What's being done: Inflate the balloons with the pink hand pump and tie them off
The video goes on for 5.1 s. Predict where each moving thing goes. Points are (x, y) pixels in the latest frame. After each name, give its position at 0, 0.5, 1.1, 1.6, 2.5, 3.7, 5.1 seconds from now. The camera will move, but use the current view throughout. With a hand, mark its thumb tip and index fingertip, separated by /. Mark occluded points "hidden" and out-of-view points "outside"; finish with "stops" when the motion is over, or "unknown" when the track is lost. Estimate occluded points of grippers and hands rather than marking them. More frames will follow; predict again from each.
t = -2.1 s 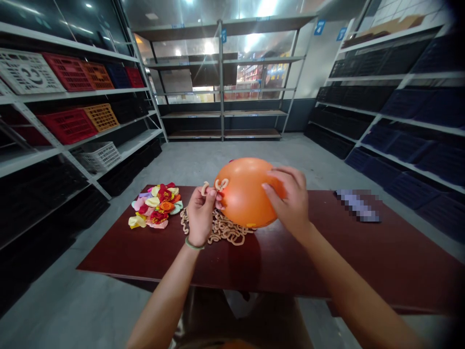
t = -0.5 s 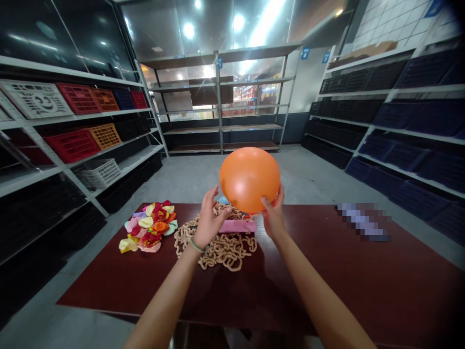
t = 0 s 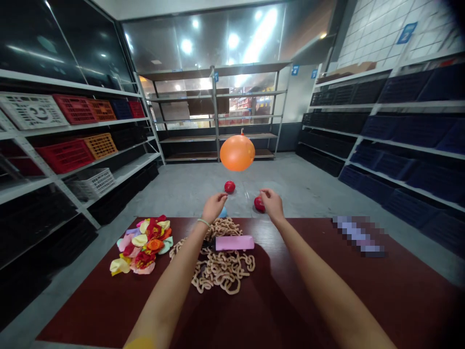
red balloon with gold print: hidden hidden (147, 255) (155, 253) (234, 254) hidden (167, 232)
pink hand pump: (230, 242) (230, 242) (230, 242) (230, 242) (230, 242) (223, 242) (218, 252)
left hand: (226, 195)/(229, 194) (192, 221)/(197, 217) (128, 260)/(134, 253) (129, 260)/(135, 253) (227, 253)/(227, 242) unknown
right hand: (259, 188)/(259, 188) (219, 214)/(217, 215) (153, 254)/(150, 251) (163, 243)/(163, 244) (232, 243)/(232, 243) (237, 242)/(229, 232) (227, 262)/(217, 244)

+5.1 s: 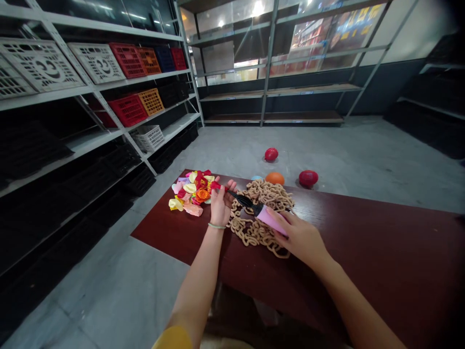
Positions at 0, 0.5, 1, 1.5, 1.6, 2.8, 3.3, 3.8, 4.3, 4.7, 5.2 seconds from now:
red balloon with gold print: (216, 186) (223, 187) (228, 181) (214, 167) (192, 143) (231, 152) (241, 140) (205, 116) (226, 149) (229, 141) (201, 124)
pink hand pump: (267, 217) (267, 216) (268, 212) (260, 217) (258, 217) (265, 216) (270, 214) (261, 217) (263, 216) (269, 215) (260, 218)
left hand: (224, 185)/(219, 178) (232, 187)/(228, 179) (236, 176)/(240, 174) (218, 160)/(225, 169) (205, 152)/(213, 160) (241, 164)/(244, 174) (245, 157)/(249, 168) (217, 139)/(225, 149) (233, 156)/(238, 166) (240, 157)/(245, 167) (213, 142)/(220, 151)
right hand: (277, 230)/(269, 209) (275, 228)/(268, 207) (273, 225)/(274, 204) (266, 230)/(268, 211) (264, 232)/(266, 213) (268, 228)/(271, 210) (271, 226)/(275, 209) (265, 230)/(267, 212) (266, 229)/(269, 211) (269, 227)/(273, 211) (266, 232)/(267, 213)

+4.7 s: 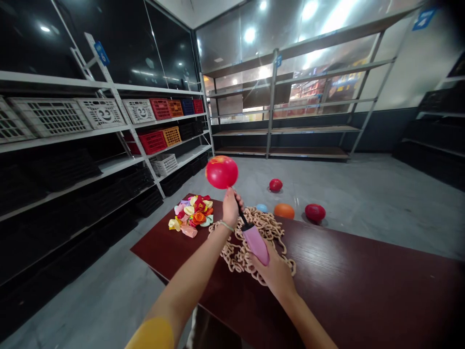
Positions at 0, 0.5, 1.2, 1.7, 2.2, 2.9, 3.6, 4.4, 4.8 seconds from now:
red balloon with gold print: (222, 173) (201, 159) (198, 159) (233, 179) (218, 168) (213, 164) (207, 168) (209, 162) (227, 158)
left hand: (229, 185)/(234, 194) (210, 173)/(215, 180) (211, 174)/(216, 181) (230, 190)/(234, 200) (229, 180)/(233, 189) (227, 179)/(231, 187) (226, 180)/(229, 188) (223, 178)/(228, 186) (225, 175)/(229, 184)

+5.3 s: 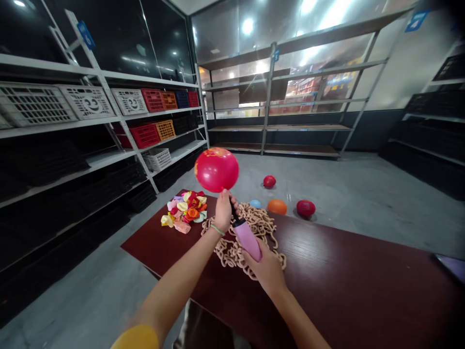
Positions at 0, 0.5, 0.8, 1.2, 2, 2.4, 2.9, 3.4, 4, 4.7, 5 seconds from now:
red balloon with gold print: (217, 170) (177, 163) (220, 178) (187, 164) (191, 160) (211, 178) (203, 177) (212, 155) (215, 164) (209, 159) (207, 153)
left hand: (226, 186)/(229, 195) (205, 171)/(208, 179) (221, 197)/(224, 205) (203, 178)/(208, 185) (205, 179)/(209, 186) (226, 192)/(229, 200) (221, 187)/(224, 196) (212, 175)/(216, 182) (214, 180)/(217, 188) (214, 180)/(217, 188) (219, 181)/(222, 189)

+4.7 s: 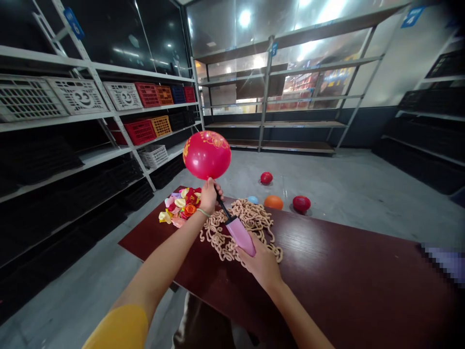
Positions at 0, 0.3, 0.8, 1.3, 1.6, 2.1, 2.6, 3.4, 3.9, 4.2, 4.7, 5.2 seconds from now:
red balloon with gold print: (207, 155) (205, 149) (220, 148) (208, 172) (216, 147) (213, 168) (209, 159) (217, 159) (217, 152) (205, 163) (207, 157) (225, 166)
left hand: (212, 176)/(215, 184) (217, 177)/(220, 185) (214, 169)/(217, 177) (230, 184)/(231, 194) (215, 170)/(218, 177) (227, 182)/(228, 190) (221, 184)/(225, 192) (227, 184)/(230, 192) (214, 170)/(218, 178) (229, 183)/(231, 193) (216, 174)/(219, 181) (224, 184)/(227, 191)

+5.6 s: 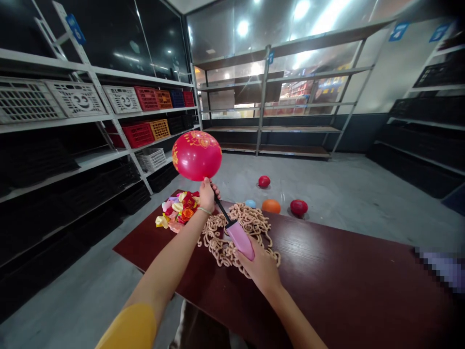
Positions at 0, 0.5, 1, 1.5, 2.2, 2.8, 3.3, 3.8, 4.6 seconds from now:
red balloon with gold print: (197, 156) (202, 178) (202, 165) (195, 179) (188, 171) (237, 181) (281, 206) (290, 215) (269, 198)
pink hand pump: (238, 237) (241, 234) (242, 238) (243, 233) (242, 228) (253, 240) stops
left hand: (207, 175)/(211, 182) (224, 187)/(227, 196) (221, 189)/(224, 197) (205, 200)/(209, 205) (210, 201)/(214, 207) (231, 213)/(231, 220) (258, 232)/(249, 242) (250, 233)/(244, 245) (236, 225)/(234, 225)
right hand: (241, 250)/(244, 235) (244, 248)/(249, 234) (244, 250)/(251, 236) (251, 248)/(254, 231) (257, 237)/(252, 223) (255, 235)/(248, 214) (255, 229)/(245, 214) (256, 231)/(250, 229) (245, 227)/(231, 218)

